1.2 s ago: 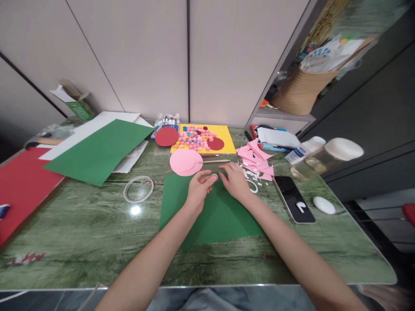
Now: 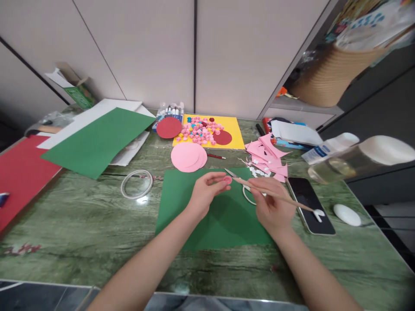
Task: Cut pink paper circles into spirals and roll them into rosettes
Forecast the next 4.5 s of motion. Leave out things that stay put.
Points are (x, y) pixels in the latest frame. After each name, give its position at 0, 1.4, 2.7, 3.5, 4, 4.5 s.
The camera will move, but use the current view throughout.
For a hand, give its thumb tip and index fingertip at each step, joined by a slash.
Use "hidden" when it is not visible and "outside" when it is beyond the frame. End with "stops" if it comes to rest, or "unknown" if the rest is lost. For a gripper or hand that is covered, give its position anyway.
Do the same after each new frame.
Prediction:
pointed wooden stick: (274, 195) (265, 201) (264, 212) (252, 214) stops
left hand: (229, 181)/(227, 175) (234, 185)/(230, 180) (235, 188)/(231, 183) (230, 182)/(227, 180) stops
right hand: (253, 190)/(250, 186) (246, 196)/(244, 192) (238, 198)/(244, 197) (237, 198)/(238, 197) (234, 198)/(237, 191) (237, 196)/(238, 194)

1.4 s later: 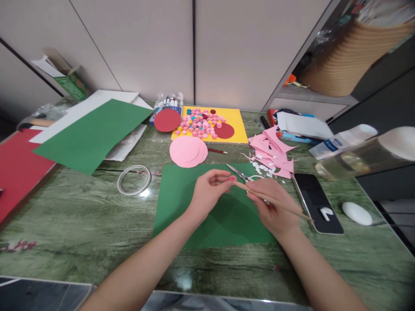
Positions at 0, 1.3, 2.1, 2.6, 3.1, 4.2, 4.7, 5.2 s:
pointed wooden stick: (271, 200) (270, 212) (256, 214) stops
right hand: (250, 194)/(248, 189) (240, 196)/(247, 195) (240, 196)/(241, 195) (236, 195)/(239, 189) (240, 193)/(240, 192) (239, 194)/(237, 191) (238, 193)/(242, 195) (240, 192)/(235, 188)

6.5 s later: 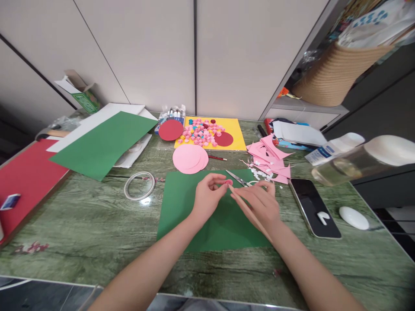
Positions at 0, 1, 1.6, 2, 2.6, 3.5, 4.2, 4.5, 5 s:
small pink paper rosette: (230, 182) (233, 185) (229, 182) (232, 185) (235, 189) (232, 186) stops
pointed wooden stick: (252, 215) (255, 217) (253, 216) (261, 216) (261, 226) (272, 222) (258, 202) (257, 202) (261, 191)
left hand: (229, 185)/(226, 180) (233, 188)/(230, 184) (229, 185)/(226, 180) (232, 187)/(229, 183) (235, 191)/(233, 186) (235, 188)/(230, 183) (236, 190)/(232, 184) (236, 190)/(232, 183) (233, 187)/(231, 183)
right hand: (236, 196)/(236, 194) (238, 196)/(251, 207) (237, 196)/(234, 193) (237, 195)/(241, 197) (237, 197)/(253, 211) (247, 197)/(255, 208) (237, 192)/(242, 185) (236, 191)/(241, 184) (246, 180)/(246, 178)

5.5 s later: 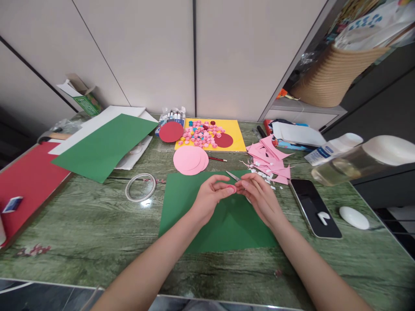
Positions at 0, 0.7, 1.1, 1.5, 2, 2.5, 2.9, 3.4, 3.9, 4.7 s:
left hand: (235, 189)/(229, 181) (230, 184)/(229, 180) (233, 187)/(228, 178) (233, 186)/(229, 182) (233, 187)/(233, 179) (241, 197)/(238, 185) (236, 190)/(236, 187) (237, 191)/(229, 182) (239, 193)/(230, 182) (242, 199)/(234, 184)
right hand: (244, 182)/(245, 180) (244, 182)/(244, 180) (243, 183)/(243, 181) (242, 183)/(242, 180) (242, 183)/(242, 181) (241, 184)/(242, 181) (241, 184)/(241, 182) (239, 185)/(240, 183) (242, 185)/(241, 181) (239, 191)/(239, 186)

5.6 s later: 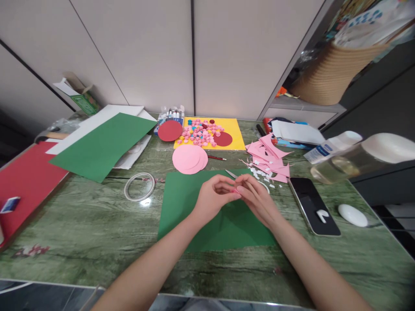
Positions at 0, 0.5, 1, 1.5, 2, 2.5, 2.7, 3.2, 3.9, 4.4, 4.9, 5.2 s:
pointed wooden stick: (257, 193) (269, 191) (253, 190) (246, 206) (253, 203) (247, 206) (248, 204) (248, 200) (249, 205) (249, 209) (247, 213) (250, 213)
left hand: (241, 196)/(234, 186) (240, 194)/(237, 188) (237, 191)/(233, 184) (235, 190)/(231, 183) (233, 186)/(231, 183) (233, 187)/(224, 183) (233, 187)/(228, 183) (233, 188)/(234, 184) (227, 193)/(230, 181) (224, 192)/(227, 182) (225, 195)/(226, 187) (224, 195)/(225, 189)
right hand: (238, 187)/(239, 184) (246, 178)/(241, 181) (237, 188)/(240, 183) (235, 187)/(237, 185) (238, 185)/(239, 183) (233, 190)/(236, 185) (234, 188)/(238, 184) (235, 188)/(238, 182) (235, 188)/(238, 181) (234, 189)/(239, 184) stops

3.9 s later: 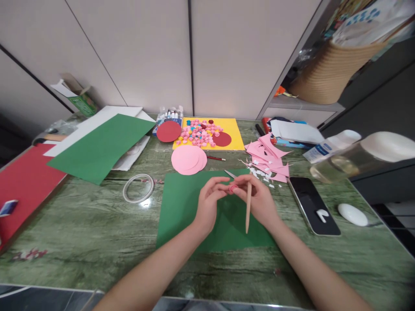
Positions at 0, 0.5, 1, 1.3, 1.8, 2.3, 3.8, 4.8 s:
pointed wooden stick: (248, 206) (249, 211) (247, 214) (250, 215) (246, 199) (248, 188) (244, 208) (244, 198)
left hand: (226, 194)/(229, 182) (224, 194)/(226, 183) (224, 196)/(225, 188) (223, 197)/(224, 191) (230, 187)/(228, 182) (226, 184)/(230, 179) (231, 189)/(223, 180) (225, 182)/(232, 180)
right hand: (234, 190)/(237, 183) (234, 191)/(238, 186) (233, 192)/(239, 187) (232, 193)/(240, 187) (233, 185)/(238, 180) (235, 182)/(238, 178) (227, 190)/(226, 186) (230, 187)/(229, 182)

